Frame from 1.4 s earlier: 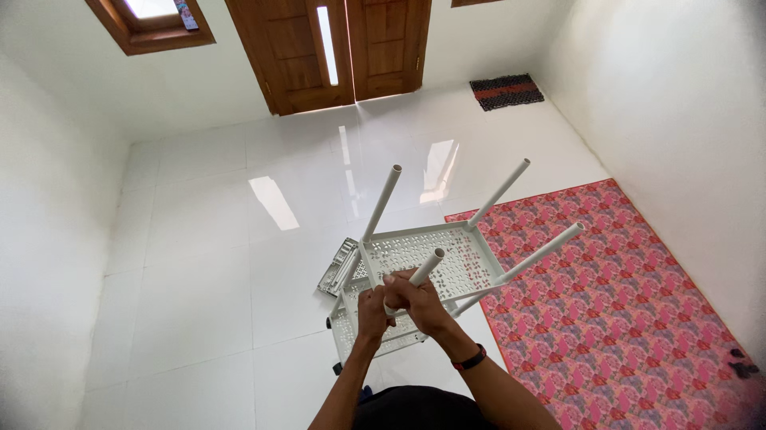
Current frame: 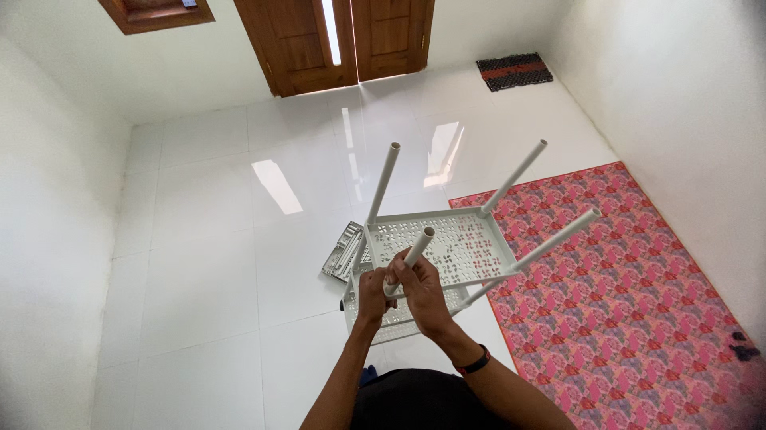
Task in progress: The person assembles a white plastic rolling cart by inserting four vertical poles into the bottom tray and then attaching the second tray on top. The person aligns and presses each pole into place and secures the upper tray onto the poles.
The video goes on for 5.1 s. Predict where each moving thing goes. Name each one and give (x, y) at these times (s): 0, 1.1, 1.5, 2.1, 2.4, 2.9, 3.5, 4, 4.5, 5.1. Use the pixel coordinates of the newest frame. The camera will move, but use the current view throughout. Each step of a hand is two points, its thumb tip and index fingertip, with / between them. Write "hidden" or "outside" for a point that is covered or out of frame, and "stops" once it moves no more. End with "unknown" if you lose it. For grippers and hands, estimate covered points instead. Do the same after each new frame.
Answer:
white plastic pole: (412, 258) (423, 260) (419, 267) (426, 252) (426, 266) (422, 265) (431, 267) (424, 251) stops
right hand: (399, 264)/(396, 275) (408, 264)/(399, 271) (392, 265)/(402, 288) (415, 256)/(411, 258) (404, 259)/(410, 282) (397, 267)/(403, 279) (401, 271)/(420, 288) (399, 250)/(405, 267) (397, 246)/(408, 268) (415, 254)/(409, 267)

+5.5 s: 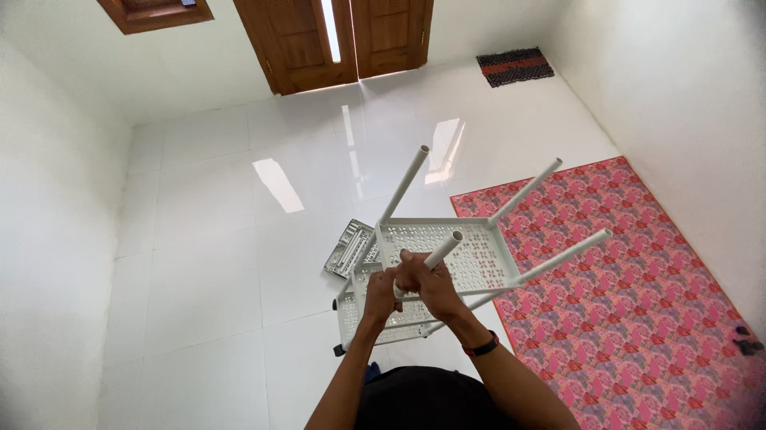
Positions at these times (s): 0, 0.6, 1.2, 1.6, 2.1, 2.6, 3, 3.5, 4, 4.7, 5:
white plastic rolling cart: (437, 265) (429, 252) (445, 271) (433, 254) (445, 268) (424, 245) (431, 258) (441, 277) (432, 272) stops
white plastic pole: (430, 263) (430, 247) (428, 271) (428, 248) (424, 269) (417, 240) (417, 264) (425, 274) (431, 273) (436, 265) (434, 275)
right hand: (407, 253)/(418, 281) (421, 252)/(413, 264) (399, 271)/(415, 290) (416, 254)/(410, 263) (396, 271)/(413, 289) (403, 246)/(399, 255) (386, 263)/(401, 285) (401, 279)/(401, 289) (406, 266)/(413, 292) (423, 273)/(414, 283) (409, 268)/(416, 294)

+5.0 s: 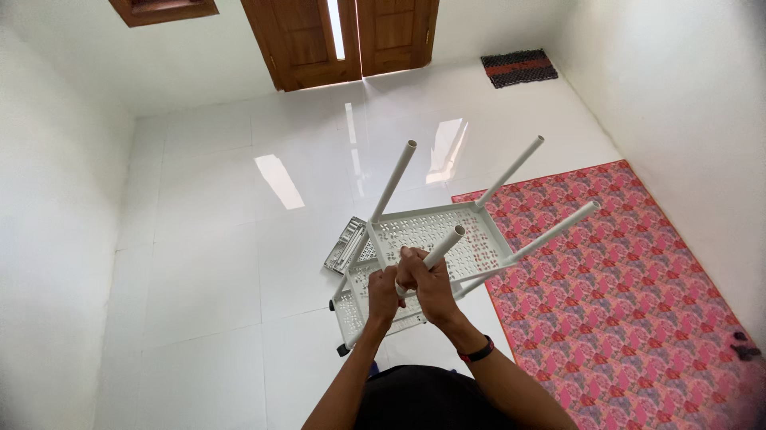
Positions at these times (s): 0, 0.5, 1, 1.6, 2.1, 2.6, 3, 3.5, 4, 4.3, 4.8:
white plastic rolling cart: (429, 253) (448, 268) (425, 251) (442, 262) (433, 256) (453, 274) (434, 259) (439, 267) (433, 257) (431, 261) (439, 264)
white plastic pole: (432, 259) (426, 269) (433, 253) (429, 260) (443, 254) (441, 279) (443, 255) (436, 269) (425, 251) (433, 254) (432, 259)
right hand: (408, 252)/(414, 277) (399, 280)/(416, 288) (410, 253)/(412, 280) (401, 264)/(409, 277) (419, 245)/(423, 275) (410, 290)/(428, 299) (423, 253)/(421, 277) (408, 277)/(424, 289) (411, 259)/(404, 267) (413, 252)/(412, 276) (405, 257)/(424, 282)

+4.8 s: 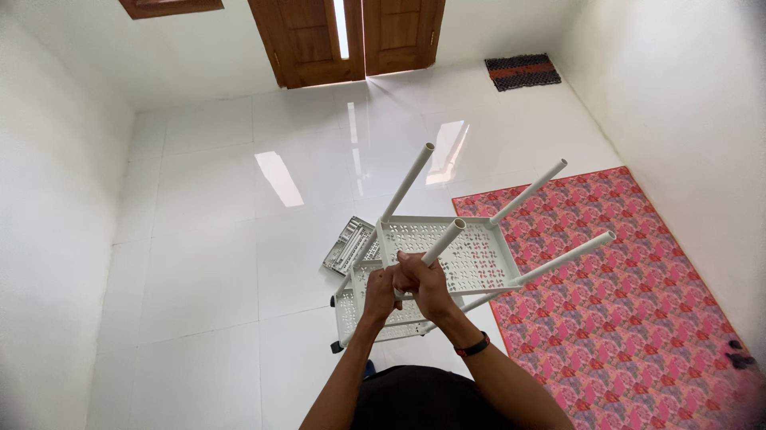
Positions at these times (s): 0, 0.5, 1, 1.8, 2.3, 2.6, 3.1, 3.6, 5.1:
white plastic rolling cart: (438, 263) (434, 267) (419, 261) (409, 256) (402, 247) (402, 250) (394, 250) (388, 246) (400, 234)
white plastic pole: (431, 256) (444, 234) (420, 250) (417, 280) (407, 246) (407, 246) (407, 246) hidden hidden
white plastic pole: (564, 259) (564, 259) (564, 259) (564, 259) (564, 259) (564, 259) (564, 259) (564, 259) (451, 259)
left hand: (392, 265)/(403, 286) (392, 268)/(398, 283) (372, 259)/(382, 275) (355, 257)/(366, 276) (338, 255)/(349, 272) (337, 255)/(347, 273) (311, 236)/(330, 253) (380, 263)/(379, 272) (408, 270)/(396, 242)
right hand: (404, 255)/(422, 280) (422, 239)/(433, 257) (429, 250)/(435, 260) (430, 273)/(432, 269) (499, 260)/(497, 264) (481, 255)/(470, 246) (465, 258)/(459, 252) (450, 264)/(448, 253) (426, 266)/(433, 280)

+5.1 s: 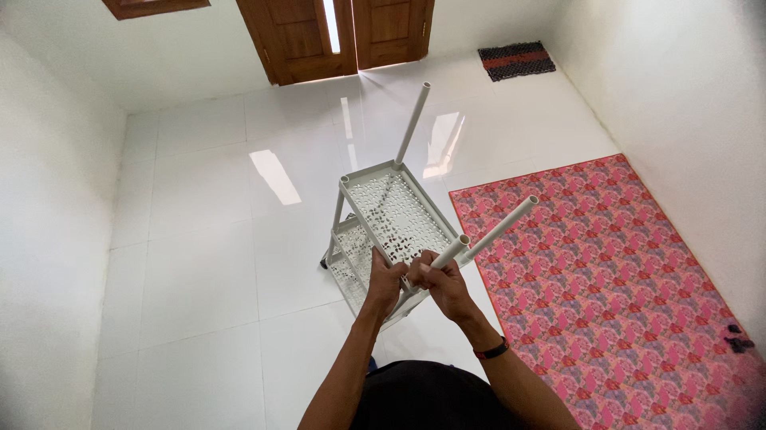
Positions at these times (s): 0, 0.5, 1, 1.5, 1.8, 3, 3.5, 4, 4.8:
white plastic rolling cart: (395, 233) (401, 238) (383, 228) (388, 219) (379, 219) (391, 230) (398, 229) (391, 232) (388, 229)
white plastic pole: (440, 260) (461, 263) (443, 243) (440, 258) (438, 241) (431, 257) (417, 270) (414, 266) (424, 259)
left hand: (404, 269)/(392, 240) (410, 270)/(401, 241) (404, 256)/(385, 237) (402, 258)/(385, 231) (400, 252)/(379, 229) (401, 260)/(387, 243) (395, 267)/(385, 239) stops
right hand: (422, 265)/(430, 278) (444, 277)/(457, 277) (428, 242)/(428, 262) (414, 270)/(439, 279) (417, 243)/(423, 262) (407, 257)/(410, 282) (394, 278)/(413, 287) (395, 267)/(405, 287) (408, 256)/(406, 272)

